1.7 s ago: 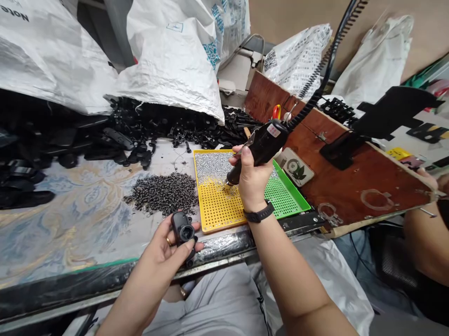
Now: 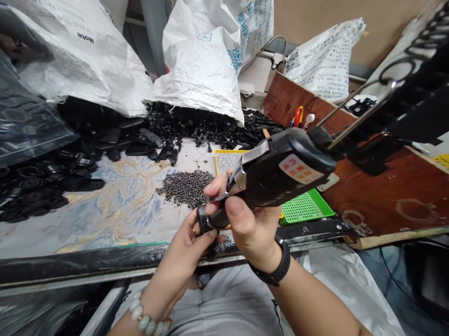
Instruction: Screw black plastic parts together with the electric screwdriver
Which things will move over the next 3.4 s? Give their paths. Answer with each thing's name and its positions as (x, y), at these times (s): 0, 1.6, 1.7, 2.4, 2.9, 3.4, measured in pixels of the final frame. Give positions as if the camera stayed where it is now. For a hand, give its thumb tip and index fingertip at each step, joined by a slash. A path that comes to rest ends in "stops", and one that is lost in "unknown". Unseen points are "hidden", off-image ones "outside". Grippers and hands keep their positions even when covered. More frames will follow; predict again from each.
black electric screwdriver: (274, 173) (301, 113) stops
oblong black plastic plate: hidden (109, 191) (109, 191) (110, 186) (117, 215) (134, 209)
left hand: (220, 224)/(213, 205) (92, 198)/(94, 178) (97, 188)/(98, 173) (120, 191)/(111, 182) (112, 211)/(103, 186) (132, 191)/(141, 181)

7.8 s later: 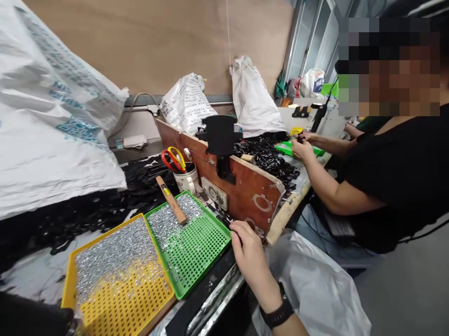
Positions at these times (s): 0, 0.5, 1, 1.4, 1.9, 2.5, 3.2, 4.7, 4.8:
black ballpoint pen: (223, 218) (220, 213) (223, 215) (173, 316) hidden hidden outside hidden hidden
right hand: (235, 232)/(226, 229) (235, 226)/(227, 232) (225, 215)/(222, 213) (156, 331)/(165, 320) unknown

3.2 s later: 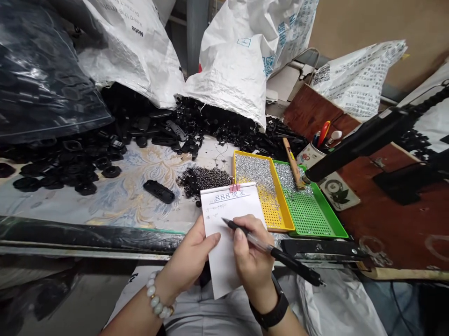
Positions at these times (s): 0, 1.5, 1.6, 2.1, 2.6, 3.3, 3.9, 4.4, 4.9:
black ballpoint pen: (272, 250) (250, 255) (249, 256) (250, 256) (251, 257) (253, 255) (255, 254) (271, 249) (265, 236)
right hand: (236, 230)/(232, 225) (221, 235)/(216, 231) (220, 235)/(215, 231) (220, 235)/(215, 232) (223, 235)/(217, 232) (227, 234)/(222, 230) (228, 232)/(223, 230) (243, 225)/(241, 211) (242, 217)/(237, 205)

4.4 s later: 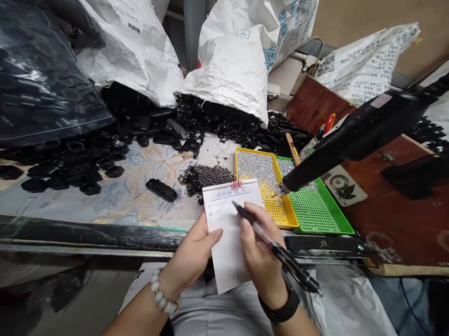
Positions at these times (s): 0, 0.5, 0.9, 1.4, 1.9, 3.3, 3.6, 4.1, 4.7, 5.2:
black ballpoint pen: (274, 246) (267, 233) (270, 228) (255, 236) (253, 241) hidden outside hidden hidden hidden
right hand: (245, 222)/(242, 208) (243, 214)/(239, 202) (244, 214)/(238, 206) (231, 219)/(225, 210) (224, 224)/(218, 214) unknown

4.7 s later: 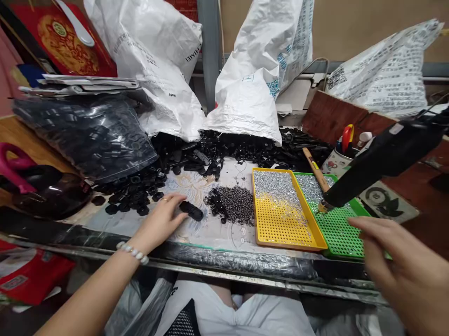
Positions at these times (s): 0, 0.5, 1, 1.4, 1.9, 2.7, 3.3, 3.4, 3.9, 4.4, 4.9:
black plastic bracket with ball joint: hidden hidden (197, 230) (184, 233) (196, 233) (198, 233) (199, 236) (202, 236) (198, 228) stops
left hand: (185, 211)/(187, 200) (192, 221)/(193, 216) (191, 222)/(196, 218) (184, 225)/(189, 226) (197, 225)/(200, 225) (199, 227)/(203, 223) (201, 231)/(205, 225) (203, 230)/(206, 226) (198, 220)/(203, 221) (197, 221)/(202, 220) (195, 221)/(198, 221)
right hand: (359, 238)/(343, 220) (222, 215)/(229, 214) (214, 237)/(216, 240) (222, 214)/(220, 218) (217, 216)/(214, 218) (209, 223)/(205, 227) (209, 223)/(206, 224) (214, 219)/(210, 219) (231, 218)/(229, 223) (222, 220)/(223, 223) (213, 227)/(210, 233)

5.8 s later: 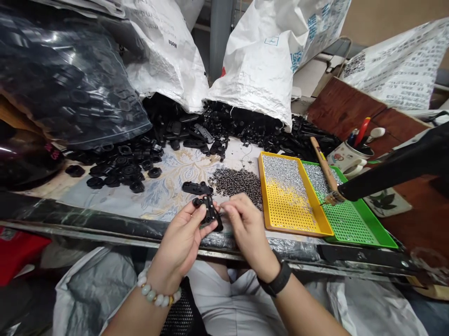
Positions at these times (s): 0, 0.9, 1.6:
oblong black plastic plate: (197, 189) (201, 191) (209, 212)
black plastic bracket with ball joint: (209, 211) (242, 208) (226, 214)
left hand: (207, 205)/(210, 202) (201, 188)/(203, 180) (214, 197)/(210, 196)
right hand: (223, 207)/(217, 213) (239, 203)/(240, 205) (220, 217)/(224, 221)

